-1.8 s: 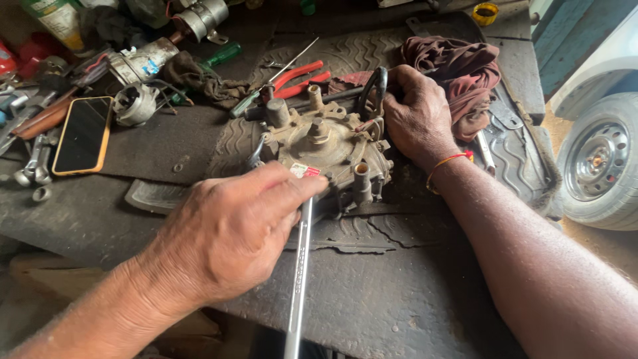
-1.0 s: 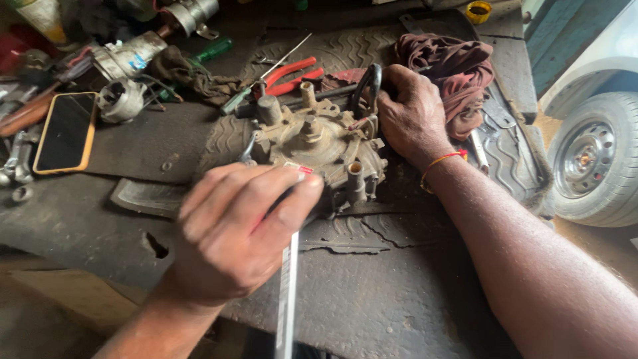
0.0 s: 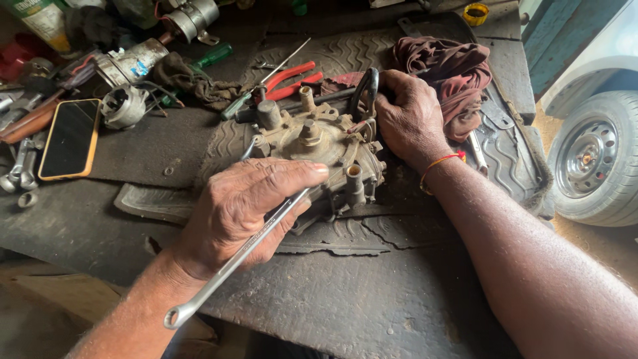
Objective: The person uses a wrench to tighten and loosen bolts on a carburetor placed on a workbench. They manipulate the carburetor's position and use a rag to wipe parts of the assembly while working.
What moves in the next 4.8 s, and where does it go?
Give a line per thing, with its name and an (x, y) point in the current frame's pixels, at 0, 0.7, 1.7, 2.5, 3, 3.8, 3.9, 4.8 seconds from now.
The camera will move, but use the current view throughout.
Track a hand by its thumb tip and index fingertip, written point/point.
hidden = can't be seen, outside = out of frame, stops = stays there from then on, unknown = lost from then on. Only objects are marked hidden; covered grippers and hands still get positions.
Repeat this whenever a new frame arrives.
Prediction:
silver ring wrench: (244, 251) (342, 273) (351, 265) (429, 106) (404, 57) (390, 71) (411, 59) (394, 105)
round metal carburetor with hose: (313, 148) (311, 149) (311, 147) (297, 163) (304, 157) (281, 149) (281, 149) (279, 140)
left hand: (304, 203)/(316, 174) (332, 196)/(335, 180) (321, 202)/(328, 178) (285, 122)/(299, 85) (310, 207)/(221, 132) (208, 136)/(203, 117) (218, 139)/(205, 115) (316, 187)/(301, 146)
right hand: (373, 90)/(374, 87) (373, 93)/(372, 83) (371, 87)/(374, 82) (391, 69)/(376, 58) (386, 76)/(367, 81) (366, 70)/(356, 98) (392, 41)/(369, 66) (380, 100)/(370, 94)

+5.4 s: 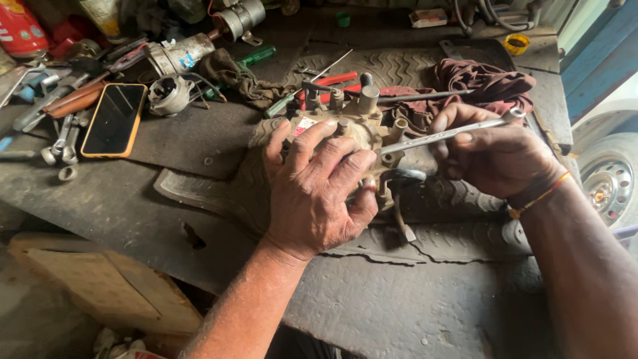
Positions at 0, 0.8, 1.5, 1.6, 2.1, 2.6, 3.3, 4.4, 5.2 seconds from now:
silver ring wrench: (454, 133) (456, 156) (439, 143) (438, 141) (439, 164) (440, 135) (445, 150) (458, 187) (450, 144)
left hand: (368, 185)/(370, 156) (367, 186)/(366, 157) (366, 186)/(367, 160) (364, 187)/(368, 161) (362, 193)/(364, 159) (362, 188)/(363, 160) (361, 190)/(364, 155) (363, 186)/(358, 163) (363, 191)/(365, 167)
right hand: (467, 139)/(443, 131) (505, 135)/(472, 131) (404, 153)/(421, 144) (405, 154)/(420, 140) (426, 159)/(440, 169) (414, 149)/(433, 151) (415, 150)/(436, 153) (446, 156)/(431, 154) (431, 153)/(441, 151)

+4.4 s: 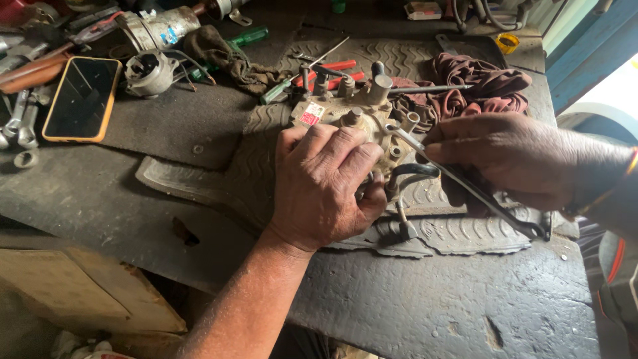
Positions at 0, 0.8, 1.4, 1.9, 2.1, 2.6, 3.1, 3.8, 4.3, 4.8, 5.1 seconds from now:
silver ring wrench: (464, 182) (457, 138) (441, 116) (484, 138) (490, 159) (498, 194) (474, 117) (464, 154) (464, 151) (470, 127) (485, 141)
round metal carburetor with hose: (356, 134) (359, 137) (360, 147) (365, 149) (366, 149) (368, 150) stops
left hand: (378, 179)/(375, 154) (377, 185)/(382, 159) (338, 127)/(303, 95) (327, 115)/(331, 99) (324, 113)/(334, 95) (332, 118)/(336, 94) (343, 132)/(342, 98) (343, 129)/(340, 96) (344, 128)/(340, 96) (337, 130)/(341, 95) (341, 133)/(341, 95)
right hand: (455, 150)/(436, 148) (439, 147)/(445, 145) (416, 131)/(410, 138) (478, 150)/(473, 142) (464, 164)/(465, 145) (447, 167)/(454, 183) (476, 127)/(452, 106) (445, 170)/(419, 139) (457, 166)/(430, 134) (466, 149)/(430, 120) (481, 159)/(458, 127)

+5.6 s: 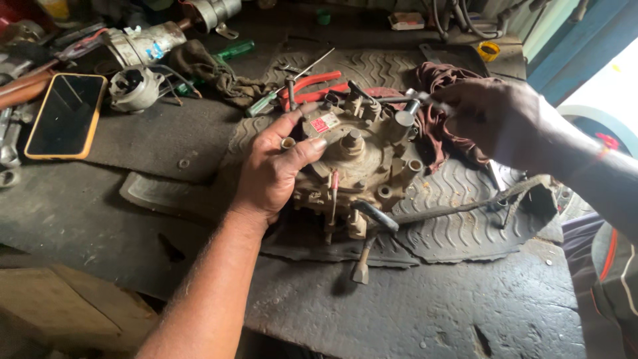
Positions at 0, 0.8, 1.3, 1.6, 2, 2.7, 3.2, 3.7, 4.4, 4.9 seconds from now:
silver ring wrench: (454, 110) (452, 139) (450, 201) (472, 205) (462, 181) (479, 217) (460, 228) (452, 179) (423, 137) (434, 140)
round metal carburetor with hose: (351, 160) (338, 153) (332, 154) (335, 154) (337, 152) stops
left hand: (317, 144)/(323, 108) (285, 187)/(285, 113) (273, 164)/(273, 119) (275, 165)/(277, 119) (279, 165)/(280, 116) (270, 151)/(281, 108) (273, 155)/(283, 109) (274, 155)/(283, 109) (268, 159)/(279, 111) (271, 159)/(280, 110)
right hand: (448, 121)/(444, 105) (439, 156)/(430, 171) (414, 179)/(417, 195) (425, 170)/(417, 191) (427, 169)/(433, 181) (412, 183)/(424, 205) (408, 188)/(415, 215) (418, 170)/(431, 191) (413, 162)/(430, 147) (412, 161)/(428, 150)

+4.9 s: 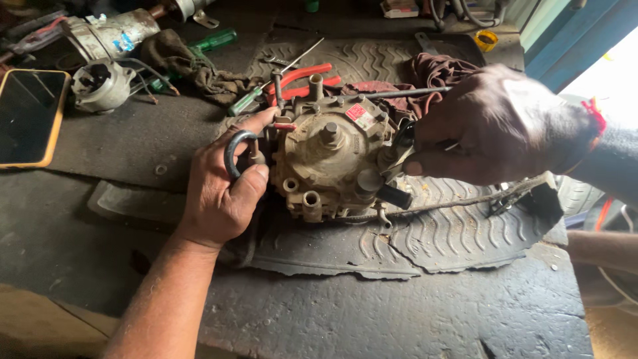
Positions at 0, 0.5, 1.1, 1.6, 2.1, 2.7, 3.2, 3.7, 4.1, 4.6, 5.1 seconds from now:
silver ring wrench: (444, 147) (456, 191) (486, 227) (484, 210) (452, 177) (445, 112) (423, 111) (420, 111) (414, 80) (413, 80) (380, 59)
right hand: (419, 170)/(435, 157) (426, 186)/(436, 199) (428, 191)/(437, 207) (425, 189)/(428, 202) (424, 175)/(441, 186) (440, 124)/(459, 132) (410, 123)/(415, 110) (410, 114)/(431, 106) (406, 95)/(414, 53) (427, 67)/(424, 74) (368, 33)/(368, 40)

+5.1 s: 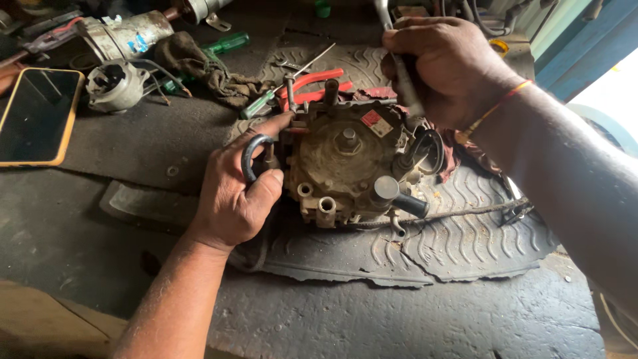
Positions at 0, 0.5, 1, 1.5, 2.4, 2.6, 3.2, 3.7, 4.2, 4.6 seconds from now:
silver ring wrench: (398, 62) (397, 82) (366, 87) (336, 104) (509, 67) (525, 63) (480, 86) (461, 79) (392, 43) (436, 97)
left hand: (273, 176)/(285, 117) (272, 176)/(285, 117) (271, 174)/(285, 117) (271, 176)/(281, 120) (276, 175)/(288, 116) (275, 173)/(287, 116) (273, 171)/(285, 114) (272, 176)/(283, 117) (276, 174)/(285, 115) (291, 171)/(279, 95)
right hand: (387, 35)/(386, 42) (400, 67)/(390, 62) (368, 79)/(361, 77) (323, 96)/(309, 84) (515, 26)/(506, 31) (538, 45)/(526, 35) (489, 68)/(487, 57) (464, 53)/(459, 55) (386, 21)/(381, 22) (433, 104)/(432, 99)

